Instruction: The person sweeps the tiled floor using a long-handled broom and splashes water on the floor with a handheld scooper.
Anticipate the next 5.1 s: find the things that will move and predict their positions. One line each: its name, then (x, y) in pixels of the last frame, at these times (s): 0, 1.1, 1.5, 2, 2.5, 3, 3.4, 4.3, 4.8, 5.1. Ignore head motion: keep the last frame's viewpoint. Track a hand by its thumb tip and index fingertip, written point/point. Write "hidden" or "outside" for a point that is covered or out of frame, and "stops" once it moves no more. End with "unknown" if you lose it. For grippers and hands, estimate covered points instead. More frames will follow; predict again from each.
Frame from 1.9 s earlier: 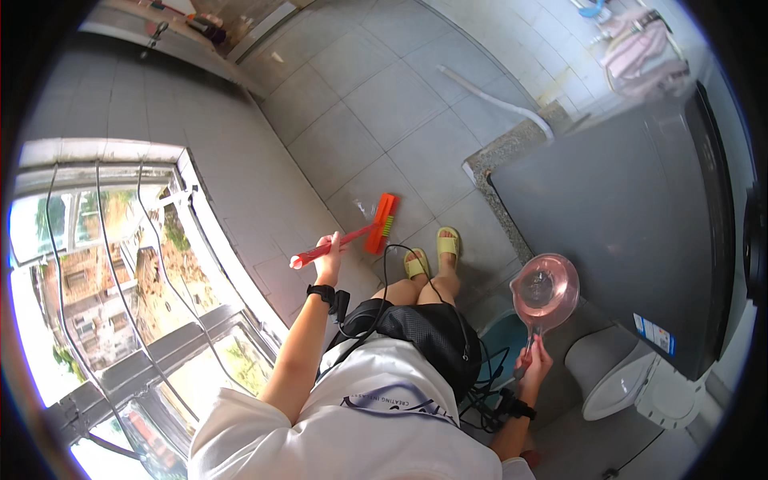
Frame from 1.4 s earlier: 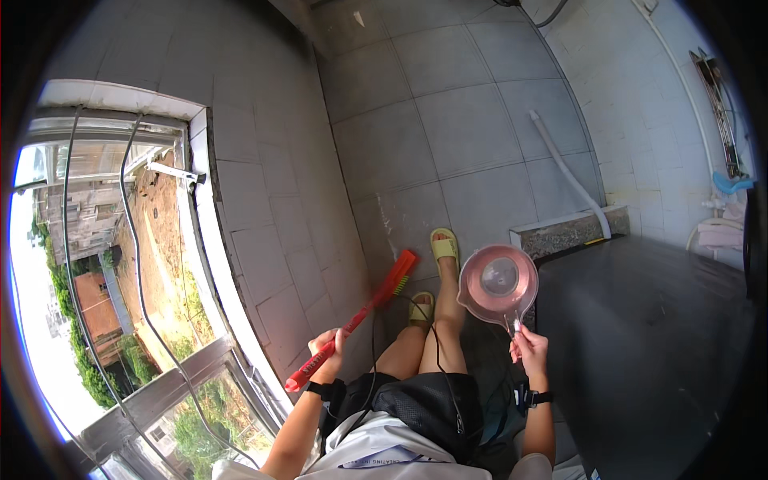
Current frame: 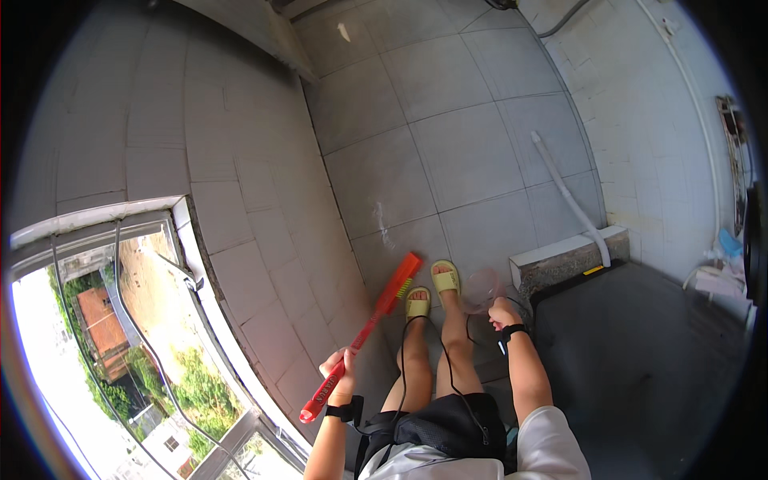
red long-handled broom with orange head: (370, 326) (452, 370) (470, 379) (455, 370) (379, 310) (337, 261) (329, 260) (351, 208) (376, 199) (415, 206)
translucent pink water scooper: (482, 290) (458, 449) (457, 434) (481, 464) (506, 454) (533, 389) (520, 321) (546, 215) (549, 212) (483, 96)
left hand: (347, 347)/(353, 350) (458, 369)/(447, 366) (477, 411)/(468, 401) (446, 372)/(437, 365) (325, 282)/(328, 282) (297, 262)/(301, 260) (287, 259)/(293, 262) (312, 233)/(312, 233) (362, 213)/(366, 208) (435, 199)/(469, 171)
right hand: (493, 308)/(493, 310) (446, 452)/(442, 450) (451, 436)/(446, 434) (457, 476)/(456, 470) (476, 475)/(475, 466) (514, 423)/(509, 415) (517, 347)/(511, 350) (541, 225)/(542, 220) (550, 263)/(569, 232) (494, 185)/(510, 160)

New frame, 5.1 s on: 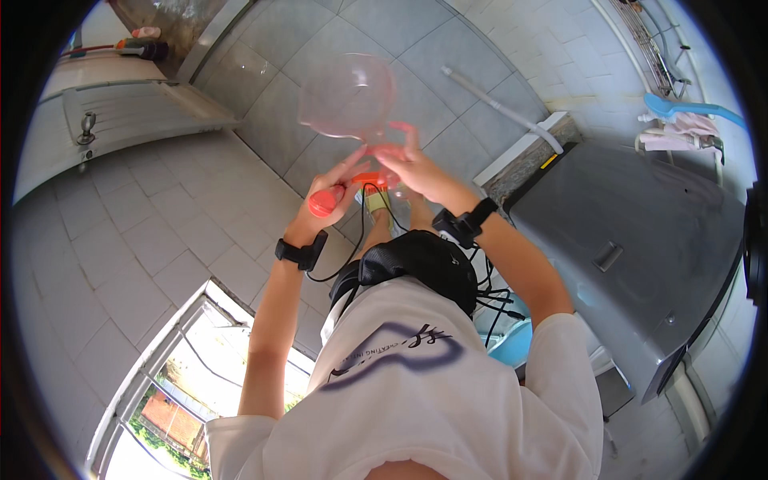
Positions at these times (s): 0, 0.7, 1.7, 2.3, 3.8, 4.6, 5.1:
red long-handled broom with orange head: (342, 192) (326, 183) (346, 209) (409, 222) (379, 215) (411, 226) (435, 248)
translucent pink water scooper: (349, 98) (306, 120) (339, 145) (413, 172) (380, 146) (517, 314) (505, 351)
left hand: (352, 181)/(362, 154) (342, 175)/(350, 161) (367, 206)/(369, 195) (431, 240)/(435, 230) (408, 219)/(417, 205) (408, 230)/(426, 231) (436, 231)/(439, 228)
right hand: (384, 152)/(391, 126) (429, 208)/(420, 193) (471, 248)/(469, 244) (462, 247)/(443, 231) (438, 204)/(430, 212) (507, 328)/(501, 330) (495, 353)/(496, 349)

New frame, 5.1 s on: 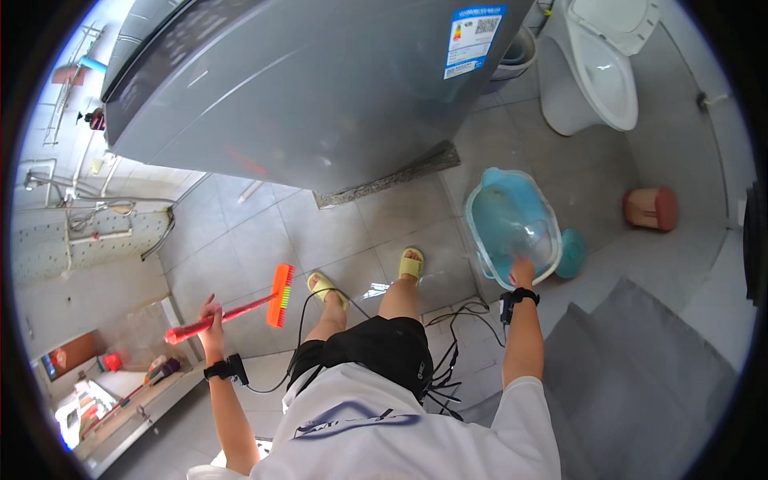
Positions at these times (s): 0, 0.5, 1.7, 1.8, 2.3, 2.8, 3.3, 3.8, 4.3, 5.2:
red long-handled broom with orange head: (245, 310) (248, 309) (196, 351) (192, 348) (182, 307) (199, 299) (198, 312) (199, 340) (210, 331) (250, 325)
translucent pink water scooper: (523, 239) (494, 223) (316, 216) (294, 209) (263, 133) (264, 128) (280, 161) (269, 216) (411, 263) (499, 238)
left hand: (218, 307)/(218, 304) (222, 307)/(220, 302) (188, 351)/(188, 350) (186, 349)/(185, 348) (180, 319)/(179, 318) (188, 327)/(187, 326) (195, 330)/(193, 329) (200, 342)/(198, 340) (207, 325)/(207, 324) (229, 322)/(228, 320)
right hand: (517, 254)/(514, 251) (486, 243)/(485, 246) (342, 260)/(345, 251) (319, 245)/(320, 239) (277, 155)/(280, 152) (265, 131)/(264, 131) (277, 149)/(276, 150) (273, 211)/(278, 212) (417, 273)/(426, 285) (499, 251)/(498, 248)

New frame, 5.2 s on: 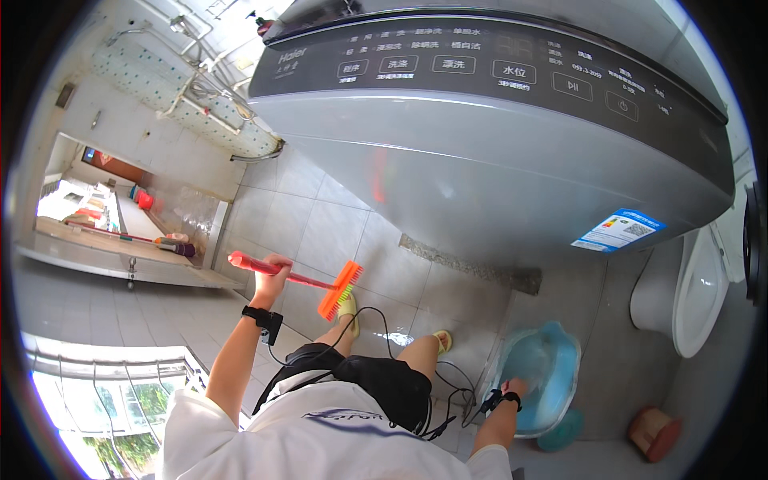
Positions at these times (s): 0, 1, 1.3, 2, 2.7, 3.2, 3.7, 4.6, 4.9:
red long-handled broom with orange head: (301, 280) (236, 280) (220, 271) (218, 244) (215, 235) (210, 249) (239, 248) (274, 258) (266, 257)
translucent pink water scooper: (523, 366) (489, 319) (400, 264) (352, 173) (345, 180) (366, 238) (443, 379) (528, 377) (534, 366)
left hand: (288, 263)/(289, 261) (226, 274)/(226, 272) (215, 268)/(215, 267) (209, 252)/(209, 250) (207, 244)/(206, 241) (211, 247)/(210, 245) (242, 247)/(242, 246) (262, 242)/(263, 240) (254, 245)/(256, 242)
right hand: (515, 377)/(517, 374) (482, 363)/(482, 355) (404, 302)/(405, 298) (359, 174)/(361, 176) (349, 170)/(348, 171) (375, 232)/(373, 234) (450, 385)/(446, 386) (515, 381)/(510, 383) (523, 384)/(515, 387)

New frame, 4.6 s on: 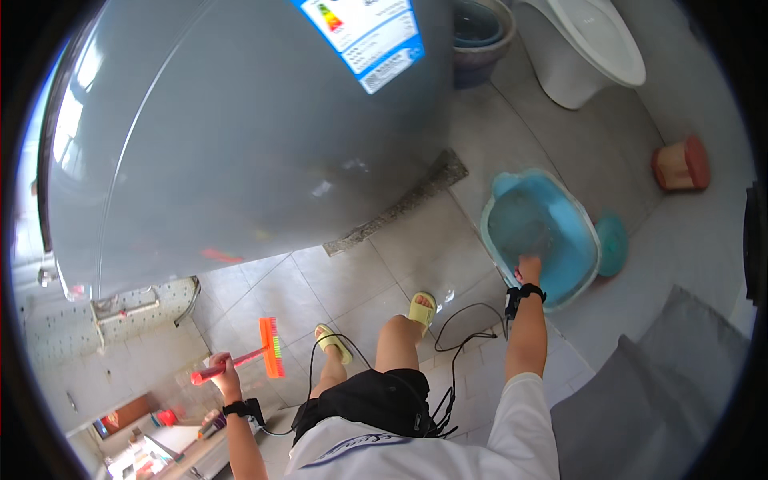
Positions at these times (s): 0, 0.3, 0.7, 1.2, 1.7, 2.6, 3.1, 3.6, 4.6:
red long-handled broom with orange head: (246, 359) (239, 364) (246, 400) (243, 425) (212, 415) (198, 402) (182, 399) (178, 398) (207, 405)
translucent pink water scooper: (528, 238) (520, 224) (486, 218) (334, 268) (248, 278) (173, 255) (162, 266) (167, 268) (177, 297)
left hand: (227, 356)/(226, 354) (223, 364)/(222, 361) (227, 397)/(225, 395) (235, 426)/(233, 425) (205, 417)/(203, 417) (192, 409)/(191, 408) (178, 405)/(177, 404) (176, 404)/(175, 404) (209, 410)/(206, 409)
right hand: (522, 251)/(520, 257) (529, 247)/(526, 256) (507, 265)/(502, 265) (364, 310)/(365, 301) (268, 308)/(271, 302) (177, 271)/(182, 268) (166, 281)/(169, 278) (169, 279)/(174, 276) (169, 287)/(174, 285)

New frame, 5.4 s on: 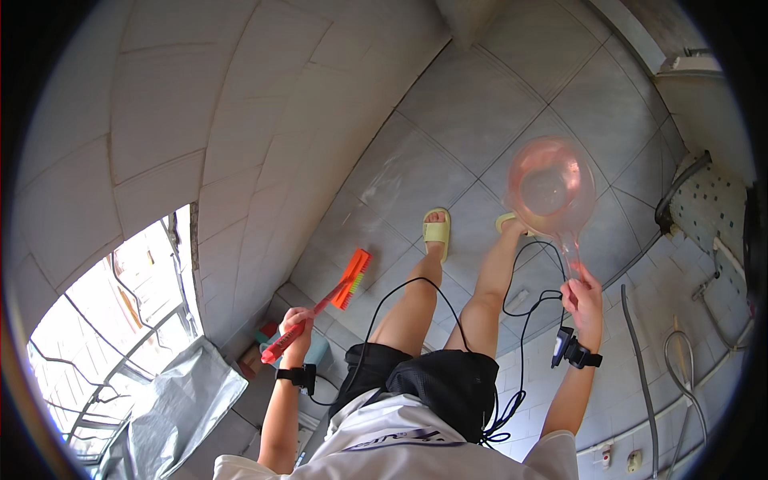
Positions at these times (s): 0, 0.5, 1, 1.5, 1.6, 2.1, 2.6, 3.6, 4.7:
red long-handled broom with orange head: (320, 307) (325, 317) (337, 290) (349, 270) (359, 261) (442, 182) (476, 154) (382, 359) (362, 359)
translucent pink water scooper: (552, 192) (402, 230) (440, 181) (467, 208) (481, 206) (570, 197) (544, 304) (290, 387) (298, 384)
left hand: (311, 313)/(312, 313) (314, 334)/(315, 333) (307, 320)/(307, 320) (323, 303)/(323, 302) (331, 296)/(332, 296) (415, 221)/(421, 219) (455, 165)/(465, 168) (376, 368)/(379, 371) (357, 393)/(361, 398)
right hand: (573, 277)/(570, 259) (437, 263)/(434, 260) (443, 182)/(441, 182) (482, 207)/(481, 207) (496, 207)/(495, 206) (581, 205)/(580, 207) (547, 320)/(544, 318) (282, 380)/(281, 377) (278, 372)/(283, 370)

